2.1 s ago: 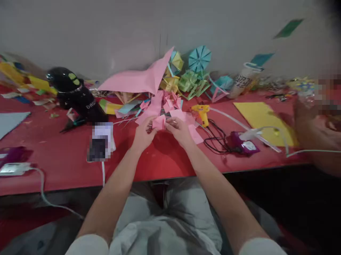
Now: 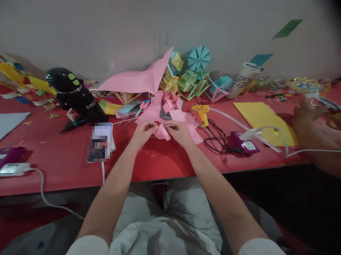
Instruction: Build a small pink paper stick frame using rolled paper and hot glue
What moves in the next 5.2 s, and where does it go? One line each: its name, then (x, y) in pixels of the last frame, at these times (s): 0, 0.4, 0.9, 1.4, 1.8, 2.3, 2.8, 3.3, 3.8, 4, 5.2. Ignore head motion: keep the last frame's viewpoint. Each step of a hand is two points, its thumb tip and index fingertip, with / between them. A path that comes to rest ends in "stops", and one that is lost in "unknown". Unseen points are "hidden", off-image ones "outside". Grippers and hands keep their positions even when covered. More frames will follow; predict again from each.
small folded pink paper piece: (162, 132) (164, 136) (163, 138) (164, 141) (164, 141) (166, 132) (159, 127) stops
left hand: (160, 127)/(158, 127) (162, 131)/(160, 133) (161, 131)/(160, 134) (162, 133)/(159, 137) (162, 134)/(160, 138) (163, 132)/(163, 127) (155, 125)/(155, 121) (158, 127)/(159, 125) (158, 127)/(161, 127) (157, 126)/(160, 126) (156, 128)/(157, 127)
right hand: (163, 126)/(162, 126) (161, 129)/(160, 129) (160, 130)/(160, 129) (160, 130)/(161, 134) (160, 131)/(160, 133) (165, 122)/(164, 125) (163, 125)/(162, 125) (160, 129)/(161, 130) (158, 130)/(159, 131) (159, 130)/(160, 129) (160, 130)/(158, 127)

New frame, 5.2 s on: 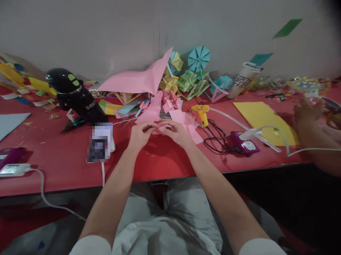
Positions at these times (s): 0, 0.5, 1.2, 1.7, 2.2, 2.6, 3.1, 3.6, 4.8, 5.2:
rectangular pink paper strip: hidden hidden hidden hidden hidden hidden (152, 114) (160, 114) (160, 138) (158, 132)
left hand: (156, 128)/(157, 127) (156, 127)/(157, 125) (155, 129)/(153, 121) (159, 129)/(158, 126) (156, 127)/(156, 124) (154, 123)/(155, 125) (148, 126)/(150, 121) (161, 126)/(161, 125) (154, 134)/(157, 133) (154, 124)/(153, 125)
right hand: (160, 130)/(158, 127) (164, 124)/(162, 121) (164, 125)/(162, 124) (161, 128)/(160, 126) (158, 131)/(159, 134) (160, 128)/(160, 130) (164, 118)/(162, 116) (164, 120)/(162, 118) (163, 134)/(161, 133) (166, 126)/(164, 125)

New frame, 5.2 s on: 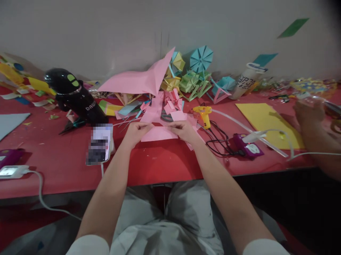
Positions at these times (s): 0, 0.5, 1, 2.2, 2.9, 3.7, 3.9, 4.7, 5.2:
rectangular pink paper strip: (159, 134) (159, 135) (160, 136) (161, 142) (162, 141) (164, 142) stops
left hand: (155, 126)/(154, 127) (157, 129)/(155, 128) (159, 129)/(158, 128) (152, 136)/(154, 139) (153, 139)/(154, 139) (163, 147)/(162, 135) stops
right hand: (167, 128)/(165, 126) (166, 129)/(163, 127) (163, 129)/(162, 129) (164, 135)/(165, 137) (166, 138)/(164, 139) (168, 143)/(163, 137) (170, 143)/(165, 137) (174, 140)/(171, 137) (170, 142)/(167, 137)

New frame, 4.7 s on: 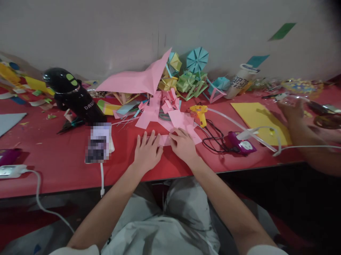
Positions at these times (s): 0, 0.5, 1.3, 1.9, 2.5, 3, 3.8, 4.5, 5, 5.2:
rectangular pink paper strip: (163, 140) (163, 140) (164, 139) (165, 146) (162, 149) (162, 151) (163, 149) (167, 137) (168, 133) (169, 131)
left hand: (160, 147)/(159, 134) (161, 147)/(160, 134) (160, 147)/(159, 134) (163, 130)/(159, 130) (160, 131)/(159, 132) (161, 133)/(160, 134) (164, 134)/(162, 135) (164, 134)/(163, 136) (162, 133)/(161, 134) (161, 134)/(160, 135)
right hand: (172, 138)/(168, 135) (168, 140)/(165, 135) (169, 132)/(170, 131) (161, 129)/(161, 124) (159, 131)/(160, 132) (159, 130)/(160, 132) (160, 127)/(162, 131) (171, 118)/(172, 122) (176, 115)/(176, 118) (178, 113)/(177, 117)

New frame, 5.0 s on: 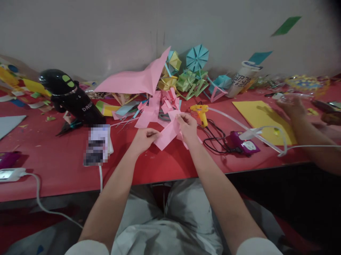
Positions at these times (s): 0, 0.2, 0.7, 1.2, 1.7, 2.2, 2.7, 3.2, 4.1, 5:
rectangular pink paper strip: (168, 134) (169, 132) (165, 131) (162, 140) (158, 142) (159, 141) (158, 143) (158, 145) (165, 134) (168, 129)
left hand: (161, 134)/(161, 135) (161, 135)/(160, 136) (154, 132)/(154, 132) (161, 131)/(161, 134) (159, 132)/(158, 135) (159, 132)/(159, 133) (160, 132)/(159, 135) (160, 131)/(160, 134) (160, 131)/(158, 134) (156, 131)/(155, 134)
right hand: (176, 115)/(176, 118) (178, 113)/(177, 117) (176, 115)/(176, 118) (166, 121)/(167, 123) (161, 126)/(161, 126) (159, 129)/(159, 127) (162, 125)/(163, 127) (159, 127)/(159, 128) (172, 116)/(171, 120) (179, 111)/(176, 115)

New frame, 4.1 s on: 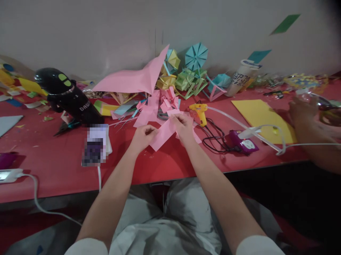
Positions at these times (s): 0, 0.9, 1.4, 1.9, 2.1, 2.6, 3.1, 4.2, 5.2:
rectangular pink paper strip: (164, 133) (167, 128) (162, 126) (157, 136) (158, 136) (157, 138) (158, 136) stops
left hand: (159, 131)/(157, 134) (155, 131)/(154, 133) (149, 125)/(149, 127) (145, 131)/(147, 131) (151, 130)/(150, 130) (157, 133)/(157, 131) (159, 133)/(157, 130) (159, 132)/(159, 128) (153, 130)/(151, 126)
right hand: (171, 115)/(170, 119) (179, 111)/(175, 114) (174, 114)/(172, 114) (163, 131)/(161, 129) (162, 131)/(162, 132) (160, 132)/(157, 132) (161, 132)/(158, 131) (160, 130)/(160, 129) (161, 130)/(161, 129)

